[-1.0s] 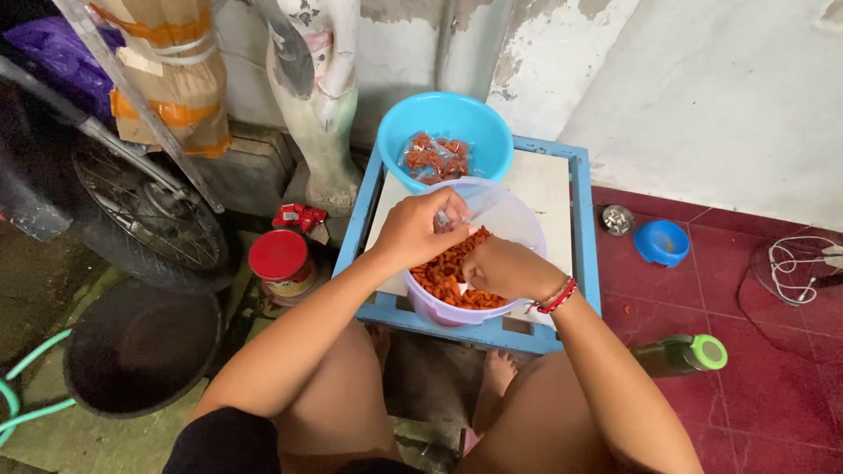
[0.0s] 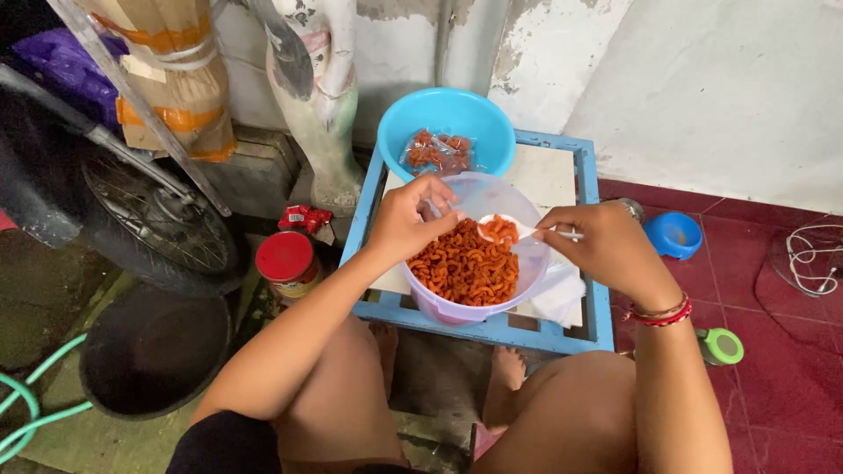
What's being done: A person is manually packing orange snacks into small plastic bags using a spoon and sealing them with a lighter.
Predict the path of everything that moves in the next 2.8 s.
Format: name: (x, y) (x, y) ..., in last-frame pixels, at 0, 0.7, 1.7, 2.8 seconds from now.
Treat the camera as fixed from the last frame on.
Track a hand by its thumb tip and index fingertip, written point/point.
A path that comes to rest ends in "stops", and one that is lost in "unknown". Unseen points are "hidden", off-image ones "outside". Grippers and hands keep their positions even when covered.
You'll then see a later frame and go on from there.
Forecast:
white plastic spoon: (519, 230) (527, 179) (525, 171) (524, 166)
small clear plastic bag: (433, 211) (454, 222) stops
spoonful of orange snacks: (499, 230) (505, 167) (503, 157) (498, 163)
left hand: (456, 215)/(450, 200) (472, 237)/(467, 221) (481, 238)/(472, 215) (483, 229)/(476, 210)
right hand: (544, 234)/(542, 231) (551, 188)/(543, 189) (546, 178)/(546, 177) (543, 178)/(547, 174)

